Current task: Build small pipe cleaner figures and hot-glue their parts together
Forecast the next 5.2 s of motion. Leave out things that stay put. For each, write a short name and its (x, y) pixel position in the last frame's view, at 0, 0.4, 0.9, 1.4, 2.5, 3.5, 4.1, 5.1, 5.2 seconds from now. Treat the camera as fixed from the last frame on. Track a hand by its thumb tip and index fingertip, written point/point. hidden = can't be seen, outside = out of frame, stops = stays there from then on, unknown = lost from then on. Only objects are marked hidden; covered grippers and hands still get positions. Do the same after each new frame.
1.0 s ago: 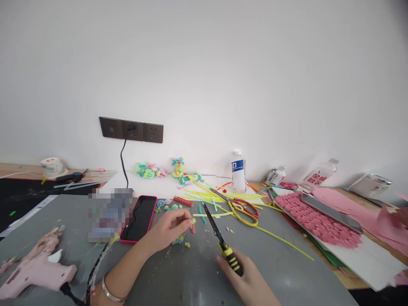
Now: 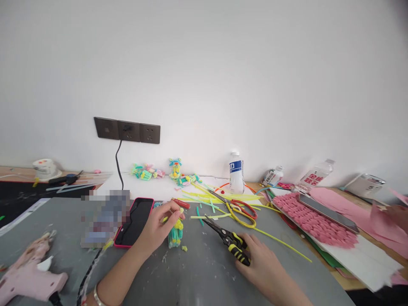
black and yellow pliers: (232, 241) (234, 233) (233, 237) stops
small yellow-green pipe cleaner piece: (184, 211) (181, 206) (185, 211) (195, 217) hidden hidden hidden hidden hidden
left hand: (181, 210)/(181, 221) (180, 208)/(181, 216) (182, 211)/(183, 221) (157, 194)/(168, 209) (161, 193)/(165, 206) (162, 194)/(166, 206) (162, 194)/(166, 206) (168, 197)/(170, 208) (170, 199)/(171, 209)
right hand: (240, 258)/(233, 242) (233, 241)/(236, 225) (198, 215)/(193, 211) (194, 220)/(197, 223) (175, 215)/(175, 217) (199, 214)/(196, 214) (183, 212)/(183, 216) (195, 215)/(192, 207) (183, 213)/(180, 200)

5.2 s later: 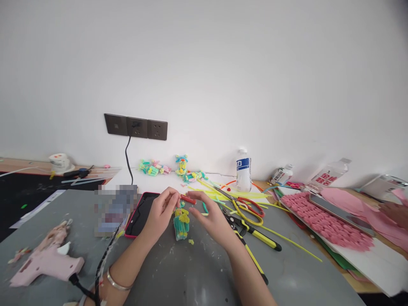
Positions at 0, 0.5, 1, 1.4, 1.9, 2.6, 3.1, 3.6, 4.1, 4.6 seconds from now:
teal and yellow pipe cleaner figure: (181, 221) (181, 221) (181, 221) (181, 221) (181, 221) (181, 221) (181, 221) (180, 218) (191, 197) (181, 190)
small yellow-green pipe cleaner piece: hidden (182, 198) (198, 219) (212, 237) (212, 237) (211, 253) hidden hidden hidden hidden
left hand: (178, 193)/(179, 203) (175, 191)/(176, 195) (162, 191)/(165, 177) (163, 187)/(162, 172) (167, 187)/(171, 183) (172, 190)/(175, 191) (173, 191)/(175, 190) (173, 191)/(174, 190) (192, 206)/(194, 199) (189, 203)/(190, 194)
right hand: (190, 207)/(188, 195) (187, 192)/(186, 197) (231, 191)/(229, 194) (217, 211)/(214, 209) (229, 203)/(222, 194) (218, 250)/(216, 254) (204, 220)/(200, 219) (180, 223)/(185, 218) (190, 206)/(202, 186) (182, 207)/(195, 185)

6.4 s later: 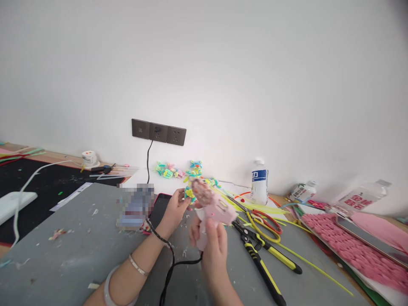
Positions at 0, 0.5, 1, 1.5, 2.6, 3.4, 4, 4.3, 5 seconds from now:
pink hot glue gun: (213, 208) (227, 212) (227, 212) (227, 212) (226, 211) (225, 211) (229, 213) (226, 213) (221, 212)
right hand: (207, 218)/(198, 235) (223, 217)/(211, 215) unknown

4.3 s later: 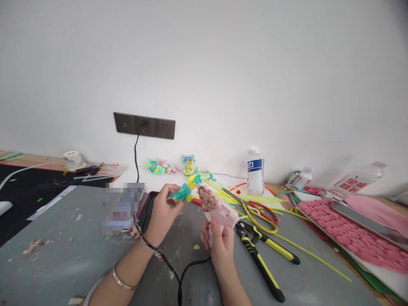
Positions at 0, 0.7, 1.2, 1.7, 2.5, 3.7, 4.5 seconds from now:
left hand: (181, 200)/(179, 191) (177, 198)/(179, 190) (178, 198)/(179, 191) (178, 198)/(180, 191) (177, 198)/(179, 190) (185, 192)/(188, 195) (190, 195)/(190, 193)
right hand: (214, 217)/(202, 213) (209, 216)/(198, 217) (207, 216)/(199, 218) (208, 215)/(200, 222) (206, 217)/(198, 221) (213, 220)/(201, 214) (210, 217)/(202, 212)

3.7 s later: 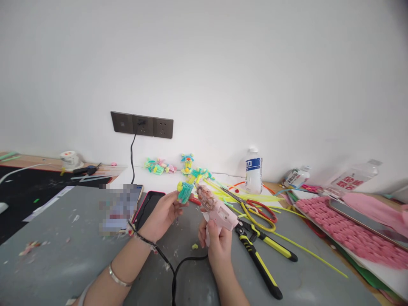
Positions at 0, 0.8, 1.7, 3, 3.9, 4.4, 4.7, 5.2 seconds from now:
teal and yellow pipe cleaner figure: (188, 187) (190, 187) (190, 190) (188, 186) (189, 189) (191, 193) stops
pink hot glue gun: (217, 211) (216, 210) (217, 214) (214, 213) (219, 199) (29, 247) (50, 248) (55, 251)
left hand: (183, 191)/(186, 195) (188, 194)/(188, 193) (194, 202)/(189, 199) (189, 197)/(186, 193) (191, 198)/(190, 193) (193, 201)/(194, 198) stops
right hand: (211, 219)/(199, 213) (208, 216)/(200, 211) (207, 219)/(200, 210) (205, 220)/(199, 217) (210, 209)/(201, 210) (32, 282)/(48, 218) (54, 275)/(60, 235) (210, 219)/(204, 219)

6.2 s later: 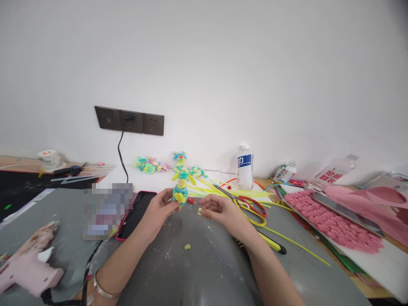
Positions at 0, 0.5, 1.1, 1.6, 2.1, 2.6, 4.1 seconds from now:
teal and yellow pipe cleaner figure: (181, 189) (177, 184) (181, 190) (183, 194) (187, 196) (188, 198) (189, 199)
small yellow-green pipe cleaner piece: (200, 210) (187, 195) (192, 193) (192, 195) hidden hidden hidden
left hand: (184, 199)/(180, 193) (180, 194)/(176, 190) (183, 200)/(180, 196) (185, 203)/(182, 201) (189, 207)/(184, 204) (190, 209)/(186, 206) (191, 212)/(184, 210)
right hand: (199, 211)/(198, 208) (190, 193)/(190, 195) (196, 191)/(195, 196) (195, 192)/(194, 198) (196, 192)/(197, 201) (196, 192)/(192, 194) (195, 192)/(194, 196)

